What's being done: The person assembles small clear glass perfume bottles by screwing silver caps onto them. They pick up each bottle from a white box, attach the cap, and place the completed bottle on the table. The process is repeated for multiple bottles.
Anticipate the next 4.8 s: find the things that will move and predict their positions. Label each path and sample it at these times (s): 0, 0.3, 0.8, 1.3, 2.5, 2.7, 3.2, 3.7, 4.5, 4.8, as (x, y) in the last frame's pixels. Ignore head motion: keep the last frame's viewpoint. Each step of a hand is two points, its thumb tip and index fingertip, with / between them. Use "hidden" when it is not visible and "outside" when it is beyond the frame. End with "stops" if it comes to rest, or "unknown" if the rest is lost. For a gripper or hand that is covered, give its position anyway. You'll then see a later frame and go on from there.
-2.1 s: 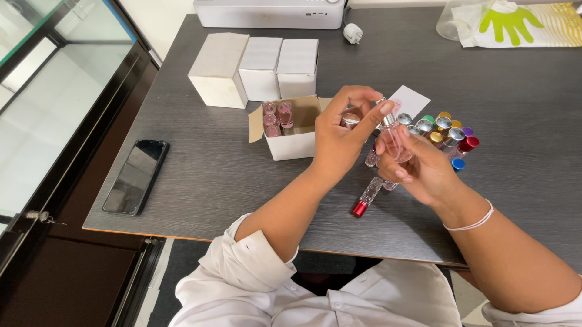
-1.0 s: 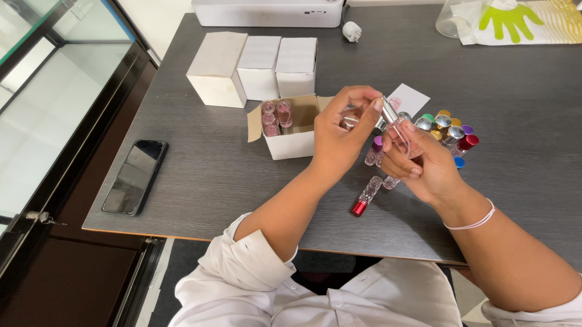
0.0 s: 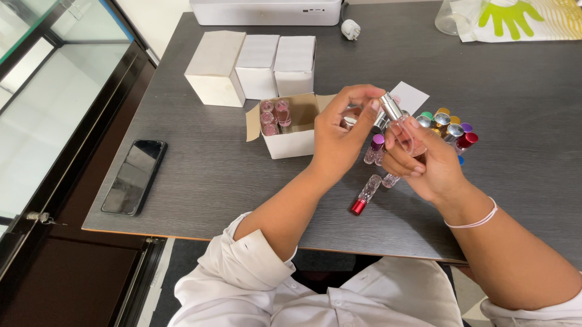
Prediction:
clear pinkish glass perfume bottle with silver sprayer: (403, 126) (401, 127) (378, 113) (376, 115) (386, 122) (385, 121) (385, 115) (390, 117) (384, 122) (380, 121)
left hand: (376, 99)/(379, 90) (388, 108)/(379, 84) (375, 97)/(375, 101) (376, 92)/(379, 95) (385, 94)/(387, 107) (382, 93)/(389, 98) (377, 102)/(380, 101) (378, 94)/(378, 103) (380, 99)/(387, 95) (385, 99)/(379, 104)
right hand: (414, 119)/(385, 143) (409, 120)/(378, 144) (380, 134)/(401, 101) (390, 133)/(387, 117) (386, 136)/(386, 124) (390, 134)/(377, 140) (408, 116)/(382, 113) (387, 130)/(397, 115) (402, 118)/(374, 142) (378, 142)/(387, 117)

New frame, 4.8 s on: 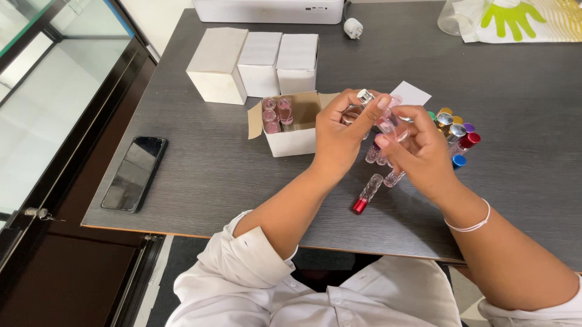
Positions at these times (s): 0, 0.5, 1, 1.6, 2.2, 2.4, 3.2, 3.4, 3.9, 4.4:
clear pinkish glass perfume bottle with silver sprayer: (385, 120) (386, 122) (385, 123) (381, 119) (384, 120) (366, 129) (385, 133) (407, 122) (413, 136) (264, 88)
shiny silver bottle cap: (349, 118) (352, 119) (351, 116) (347, 117) (339, 119) (320, 106) (362, 116) (381, 103) (382, 122) (274, 111)
left hand: (390, 98)/(384, 103) (391, 98)/(393, 101) (380, 104)/(377, 115) (379, 94)/(380, 105) (325, 77)/(366, 79) (289, 74)/(322, 85) (317, 107)/(369, 95) (364, 111)/(356, 77) (412, 141)/(426, 127) (270, 80)/(259, 63)
right hand: (382, 141)/(391, 116) (387, 136)/(383, 144) (381, 145)/(368, 137) (383, 136)/(379, 124) (402, 128)/(370, 126) (383, 138)/(363, 141) (384, 139)/(373, 128) (400, 127)/(406, 110) (397, 138)/(410, 132) (434, 133)/(394, 127)

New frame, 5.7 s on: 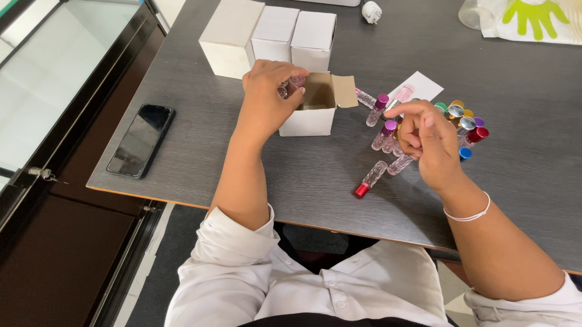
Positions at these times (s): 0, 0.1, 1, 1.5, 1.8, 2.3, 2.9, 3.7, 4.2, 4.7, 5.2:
clear pinkish glass perfume bottle with silver sprayer: hidden hidden hidden (417, 111) (417, 111) (417, 111) (408, 111) (454, 38) (418, 111) (387, 127) (385, 124)
shiny silver bottle cap: (416, 102) (416, 102) (416, 102) (416, 102) (416, 102) (416, 102) (414, 103) (486, 26) (438, 74) (397, 99) (391, 85)
left hand: (297, 92)/(309, 78) (295, 91)/(310, 79) (302, 92)/(308, 89) (305, 86)/(315, 90) (303, 73)/(309, 80) (289, 58)/(294, 67) (284, 62)/(290, 69) (277, 66)/(288, 73) (394, 73)/(409, 52) (399, 107)/(417, 83) (386, 83)/(404, 86)
right hand: (425, 116)/(388, 116) (425, 116)/(388, 118) (430, 114)/(396, 117) (520, 86)/(475, 97) (526, 67)/(498, 82) (441, 91)/(416, 92) (428, 98)/(416, 101) (500, 34)/(494, 27) (441, 63)/(446, 57) (407, 114)/(411, 93) (401, 102)/(389, 115)

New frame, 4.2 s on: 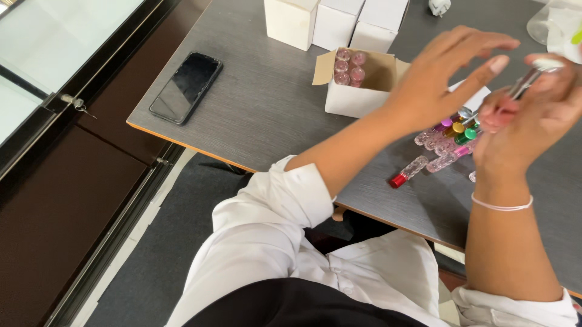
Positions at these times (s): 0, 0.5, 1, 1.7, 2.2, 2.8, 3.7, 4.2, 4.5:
clear pinkish glass perfume bottle with silver sprayer: (500, 111) (469, 120) (461, 118) (460, 107) (459, 111) (455, 112) (460, 112) (450, 106) (446, 98)
shiny silver bottle cap: (535, 76) (488, 93) (479, 78) (472, 75) (470, 78) (467, 76) (487, 85) hidden hidden
left hand: (497, 66)/(516, 47) (489, 102)/(513, 81) (482, 75)/(496, 81) (476, 62)/(486, 80) (475, 65)/(487, 80) (465, 53)/(477, 82) (435, 66)/(457, 78) (472, 75)/(428, 99) (473, 66)/(423, 99)
right hand: (545, 65)/(550, 60) (499, 110)/(506, 90) (483, 98)/(462, 110) (471, 97)/(459, 99) (467, 100)/(465, 93) (479, 93)/(453, 101) (475, 98)/(491, 84) (437, 108)/(469, 86) (438, 104)/(443, 97)

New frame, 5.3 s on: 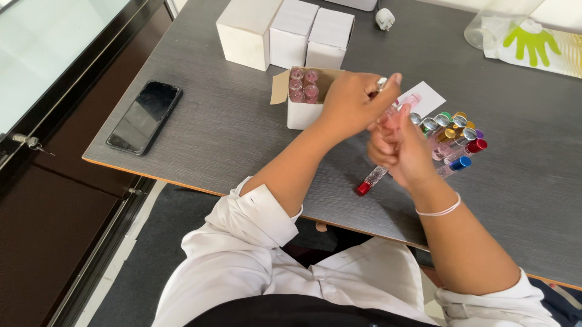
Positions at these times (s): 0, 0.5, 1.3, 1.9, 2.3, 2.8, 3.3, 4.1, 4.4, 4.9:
clear pinkish glass perfume bottle with silver sprayer: (389, 111) (392, 106) (406, 103) (407, 98) (405, 95) (413, 94) (412, 101) (417, 108) (407, 114) (400, 112)
shiny silver bottle cap: hidden hidden (384, 102) (388, 85) (386, 85) (392, 87) (395, 87) (402, 91) (395, 93) (413, 93)
left hand: (397, 79)/(370, 109) (403, 82)/(378, 114) (418, 90)/(424, 82) (416, 80)/(418, 86) (416, 76)/(411, 91) (422, 78)/(424, 90) (425, 76)/(429, 86) (441, 87)/(431, 100) (427, 81)/(413, 96) (425, 82)/(422, 91)
right hand: (408, 106)/(370, 130) (402, 109)/(380, 115) (413, 109)/(411, 94) (423, 99)/(390, 113) (416, 106)/(386, 106) (416, 107)/(397, 101) (427, 100)/(387, 117) (428, 98)/(394, 113) (419, 103)/(383, 108) (401, 117)/(384, 111)

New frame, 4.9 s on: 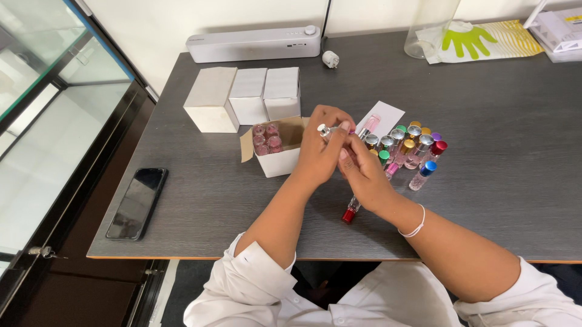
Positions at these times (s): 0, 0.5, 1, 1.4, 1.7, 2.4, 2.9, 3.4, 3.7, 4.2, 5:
clear pinkish glass perfume bottle with silver sprayer: (340, 148) (339, 164) (323, 145) (338, 159) (339, 154) (343, 158) (347, 171) (323, 147) (330, 156) (340, 133) (342, 139)
shiny silver bottle cap: (338, 133) (352, 131) hidden hidden hidden hidden (352, 131) (319, 128) (331, 135) (317, 133) (315, 132)
left hand: (347, 121)/(351, 127) (350, 148)/(373, 154) (322, 127)/(338, 132) (344, 141)/(364, 147) (343, 138)/(359, 141) (345, 128)/(367, 113) (361, 162)/(385, 157) (317, 124)/(333, 114) (332, 133)/(353, 129) (341, 117)/(345, 126) (341, 117)/(335, 134)
right hand: (344, 151)/(331, 149) (343, 153)/(346, 184) (329, 157)/(324, 147) (344, 143)/(348, 174) (349, 144)/(341, 168) (333, 165)/(348, 159) (345, 194)/(342, 198) (331, 162)/(332, 155) (350, 147)/(337, 176) (354, 134)/(340, 136) (360, 130)/(338, 148)

